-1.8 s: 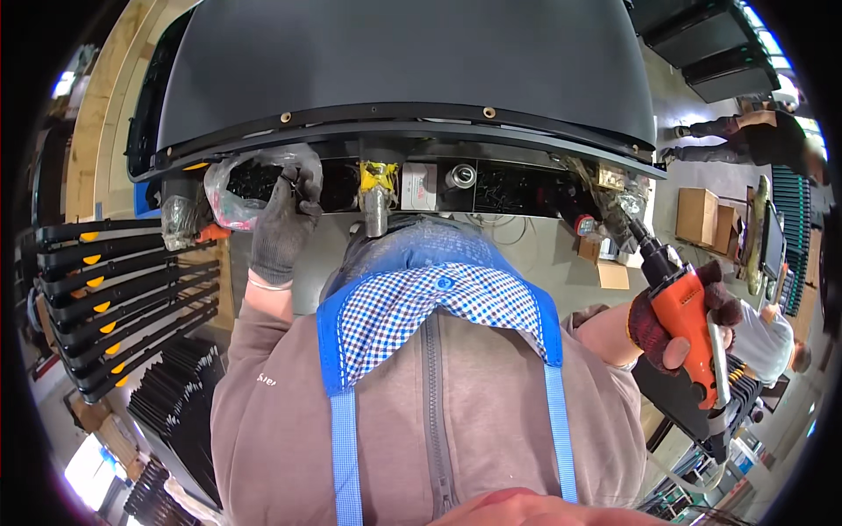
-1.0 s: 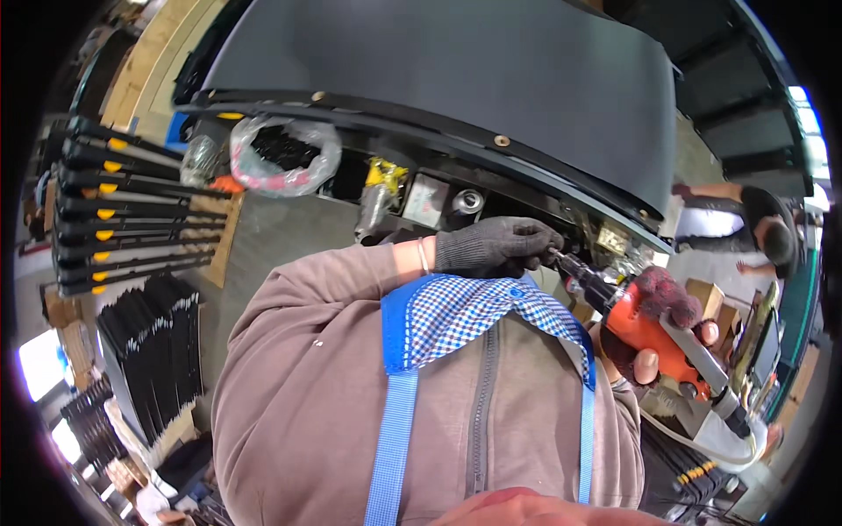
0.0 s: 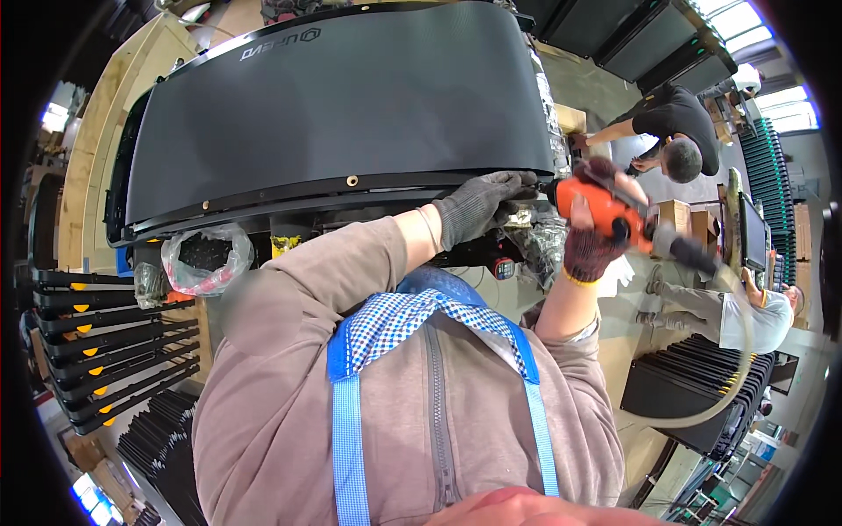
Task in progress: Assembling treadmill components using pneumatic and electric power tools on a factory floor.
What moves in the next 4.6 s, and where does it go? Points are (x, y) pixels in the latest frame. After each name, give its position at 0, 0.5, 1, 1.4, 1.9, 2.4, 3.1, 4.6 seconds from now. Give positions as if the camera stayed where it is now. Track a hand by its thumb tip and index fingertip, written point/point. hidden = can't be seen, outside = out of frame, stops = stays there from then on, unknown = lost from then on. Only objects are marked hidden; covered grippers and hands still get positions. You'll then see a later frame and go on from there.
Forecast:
orange pneumatic screwdriver: (603, 210) (593, 149) (604, 143) (602, 150) (607, 147) (633, 188) (541, 228) (410, 221)
left hand: (521, 175)/(535, 182) (355, 203)/(380, 215) (246, 261)/(258, 254) (268, 273)/(272, 269) (281, 253)/(283, 252) (287, 241)/(289, 244) (273, 262)/(277, 257) (341, 198)/(357, 184)
right hand: (577, 189)/(623, 170) (561, 149)/(577, 114) (607, 132)/(602, 111) (585, 142)/(600, 115) (590, 141)/(610, 108) (626, 184)/(644, 148) (541, 243)/(584, 183) (385, 233)/(420, 174)

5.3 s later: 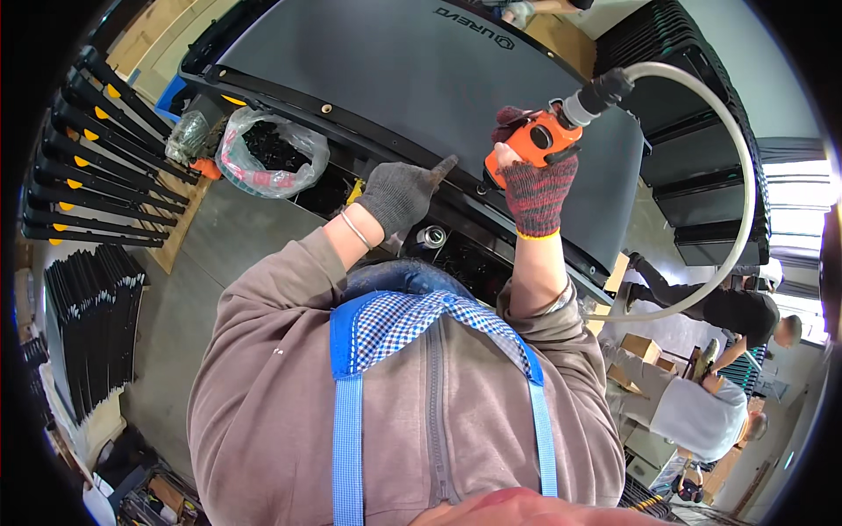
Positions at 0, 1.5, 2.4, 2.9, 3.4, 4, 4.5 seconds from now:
orange pneumatic screwdriver: (537, 142) (536, 173) (250, 230) (303, 157) (346, 54) (344, 56) (338, 55)
left hand: (429, 189)/(448, 158) (288, 168)/(302, 171) (276, 174)/(292, 189) (311, 118)/(332, 128) (303, 139)/(319, 142) (281, 141)/(294, 145) (269, 134)/(280, 136)
right hand: (497, 143)/(525, 116) (512, 156)/(554, 139) (237, 244)/(264, 219) (283, 155)/(319, 132) (319, 59)/(346, 34) (318, 61)/(339, 37) (314, 59)/(332, 38)

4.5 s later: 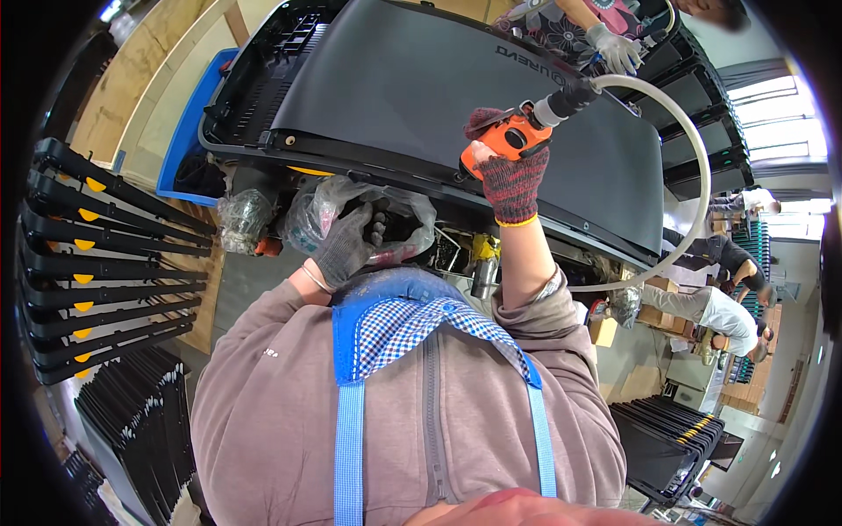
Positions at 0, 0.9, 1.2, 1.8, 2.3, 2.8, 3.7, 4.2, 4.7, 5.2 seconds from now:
orange pneumatic screwdriver: (508, 139) (506, 155) (473, 200) (392, 195) (284, 123) (256, 73) (263, 80) (256, 76) (565, 201) (553, 311)
left hand: (368, 204)/(380, 203) (356, 205)/(370, 201) (363, 205)/(381, 202) (344, 201)/(360, 194) (279, 151)/(288, 137) (392, 218)/(397, 214) (388, 215)/(390, 205) (376, 221)/(384, 207) (382, 231)/(385, 220) (448, 200)/(470, 171)
right hand: (476, 139)/(492, 116) (476, 147)/(503, 114) (471, 204)/(507, 155) (392, 211)/(415, 156) (283, 131)/(297, 93) (251, 90)/(254, 65) (257, 104)/(255, 74) (251, 99)/(250, 69) (553, 215)/(579, 174) (549, 298)/(561, 297)

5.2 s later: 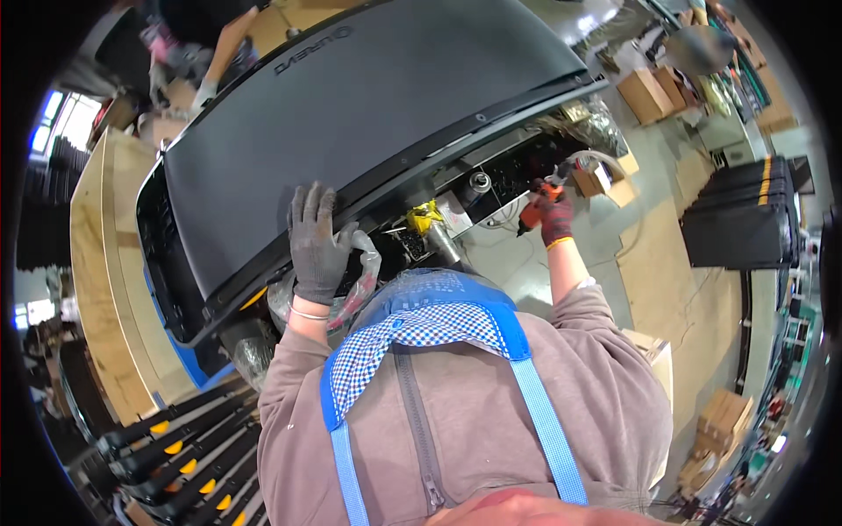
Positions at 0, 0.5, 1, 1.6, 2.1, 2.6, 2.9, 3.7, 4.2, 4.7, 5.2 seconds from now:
orange pneumatic screwdriver: (541, 204) (515, 212) stops
steel treadmill roller: hidden hidden hidden hidden hidden hidden hidden (570, 379) (617, 382) (675, 328) (675, 140)
left hand: (349, 226)/(335, 192) (337, 220)/(340, 176) (330, 216)/(334, 171) (372, 211)/(348, 181) (477, 286)/(477, 281) (563, 235)/(559, 227) (615, 275)/(612, 268) (615, 310)/(607, 301) (593, 268)/(589, 253) (572, 131)/(564, 110) (598, 144)/(588, 124)
right hand: (530, 193)/(541, 181) (498, 220)/(509, 211) (501, 315)/(501, 301) (553, 359)/(558, 350) (597, 411)/(601, 413) (594, 410)/(589, 413) (555, 405)/(549, 407) (552, 397)/(545, 402) (606, 388)/(601, 389) (682, 332)/(681, 328) (680, 161)/(676, 163)

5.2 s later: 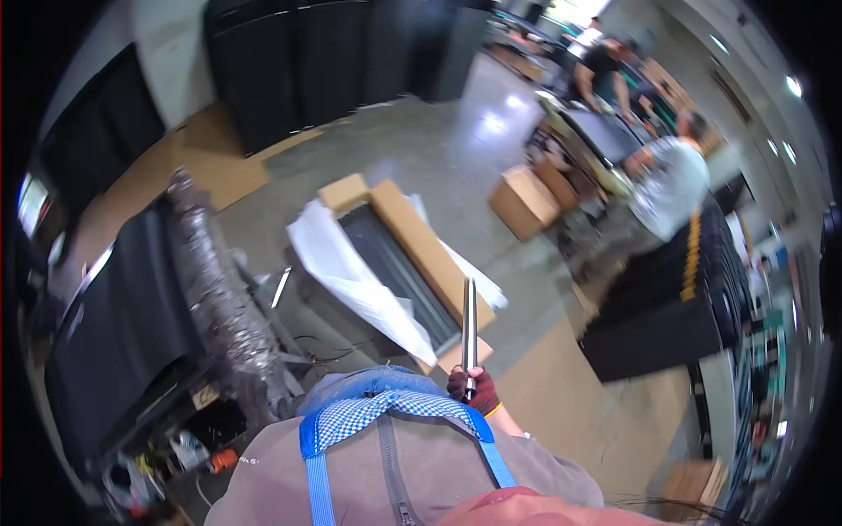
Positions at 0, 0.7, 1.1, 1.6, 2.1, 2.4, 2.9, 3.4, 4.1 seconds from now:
steel treadmill roller: (470, 335) (242, 123) (194, 162) (159, 198) (177, 307) (208, 387) (207, 381) (222, 361) (235, 357)
left hand: (280, 400)/(260, 380) (185, 360)/(164, 370) (179, 377)/(173, 395) (186, 365)/(185, 376) (193, 368)/(187, 385) (198, 385)/(196, 391) (202, 377)/(196, 382) (213, 364)/(207, 369) (262, 418)/(263, 421)
right hand: (471, 372)/(465, 375) (292, 185)/(290, 175) (251, 141)/(245, 130) (173, 169)/(163, 167) (156, 207)/(142, 215) (153, 207)/(146, 214) (154, 201)/(150, 205) (173, 190)/(167, 194) (176, 194)/(164, 189)

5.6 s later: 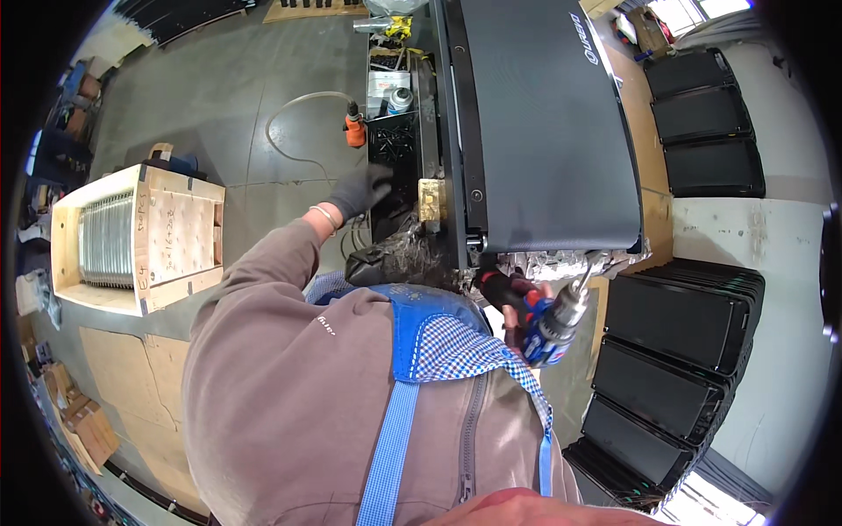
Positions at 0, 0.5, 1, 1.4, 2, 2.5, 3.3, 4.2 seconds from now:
blue cordless drill: (549, 329) (535, 332) (533, 328) (533, 324) (530, 323) (524, 322) (520, 290) (585, 324)
left hand: (387, 185)/(388, 174) (420, 210)/(429, 204) (415, 214)/(424, 208) (413, 212)/(422, 206) (402, 210)/(403, 210) (401, 166)/(404, 160) (441, 237)/(453, 223) (608, 257)/(611, 259)
right hand: (506, 305)/(536, 283) (498, 316)/(527, 296) (501, 307)/(520, 283) (496, 306)/(516, 279) (496, 316)/(517, 290) (499, 321)/(515, 300) (502, 303)/(510, 281) (573, 329)/(589, 307)

